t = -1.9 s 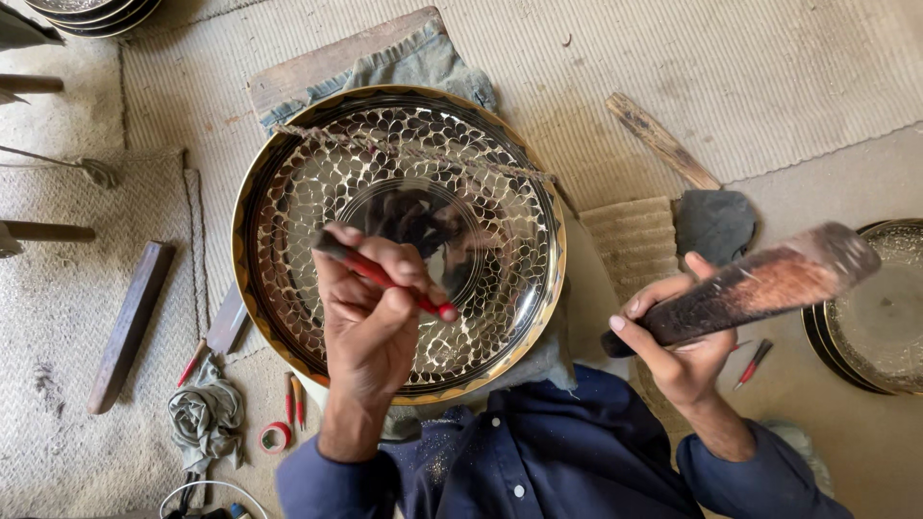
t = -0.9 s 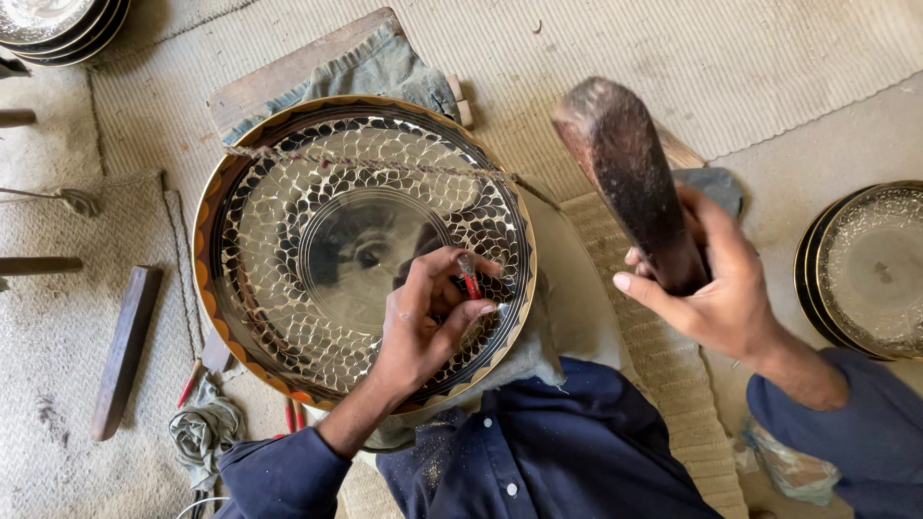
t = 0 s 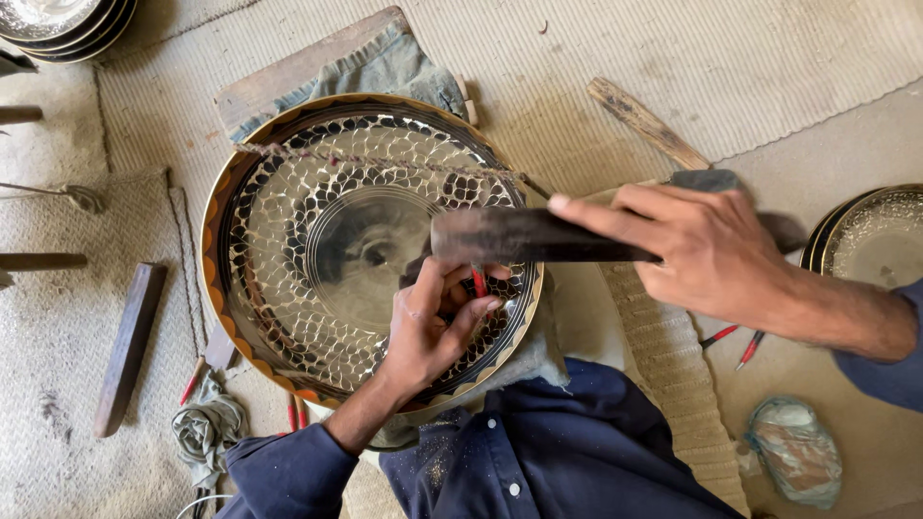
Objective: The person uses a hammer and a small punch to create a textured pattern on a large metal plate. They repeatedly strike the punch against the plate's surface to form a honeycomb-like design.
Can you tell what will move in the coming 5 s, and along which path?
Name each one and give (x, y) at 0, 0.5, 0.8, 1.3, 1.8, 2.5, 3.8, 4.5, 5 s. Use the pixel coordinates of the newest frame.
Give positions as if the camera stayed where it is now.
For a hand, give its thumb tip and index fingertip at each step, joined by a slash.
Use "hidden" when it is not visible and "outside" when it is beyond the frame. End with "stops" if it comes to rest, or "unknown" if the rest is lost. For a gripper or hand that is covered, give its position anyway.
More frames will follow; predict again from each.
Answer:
dark wooden mallet stick: (613, 235) (602, 217) (599, 229) (612, 232) (599, 218) (609, 227) (674, 213) (608, 255) (607, 242)
left hand: (491, 296)/(473, 253) (494, 300)/(477, 255) (494, 301)/(479, 258) (494, 304)/(486, 261) (492, 305)/(482, 258) (490, 309)/(485, 260) stops
right hand: (619, 239)/(579, 172) (617, 244)/(575, 170) (623, 242)/(576, 174) (625, 244)/(588, 174) (638, 248)/(593, 176) (646, 265)/(588, 189) (660, 257)/(698, 176) (623, 269)/(606, 193) (632, 270)/(592, 207)

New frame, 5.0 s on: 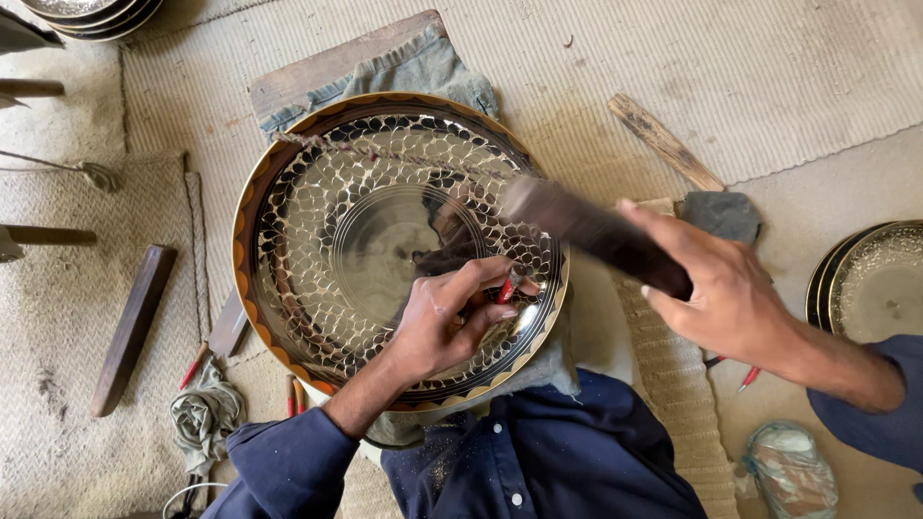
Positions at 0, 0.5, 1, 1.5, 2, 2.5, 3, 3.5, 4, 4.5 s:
dark wooden mallet stick: (627, 249) (629, 246) (625, 256) (617, 248) (626, 233) (652, 276) (807, 223) (612, 211) (613, 253) (612, 252)
right hand: (650, 280)/(616, 214) (652, 283)/(623, 214) (650, 282)/(630, 206) (647, 273)/(626, 205) (646, 270)/(615, 203) (596, 304)/(631, 267) (675, 279)/(775, 212) (644, 278)/(624, 204) (642, 271)/(623, 200) (654, 269)/(626, 211)

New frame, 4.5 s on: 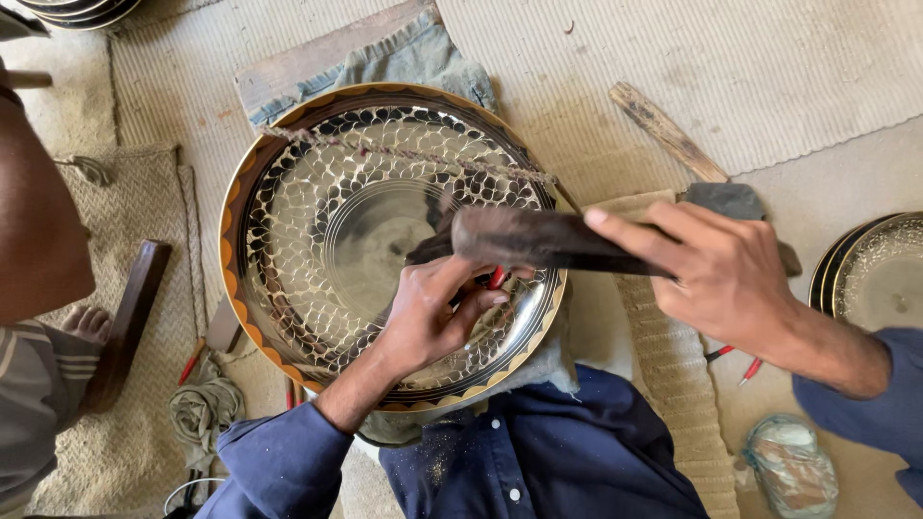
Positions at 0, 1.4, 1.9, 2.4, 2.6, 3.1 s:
dark wooden mallet stick: (613, 245) (828, 154) (634, 229) (622, 219) (617, 223) (619, 203)
right hand: (656, 262)/(628, 203) (694, 228)/(812, 136) (657, 237)/(607, 188) (652, 237)/(618, 170) (655, 237)/(606, 180) (640, 240)/(618, 168)

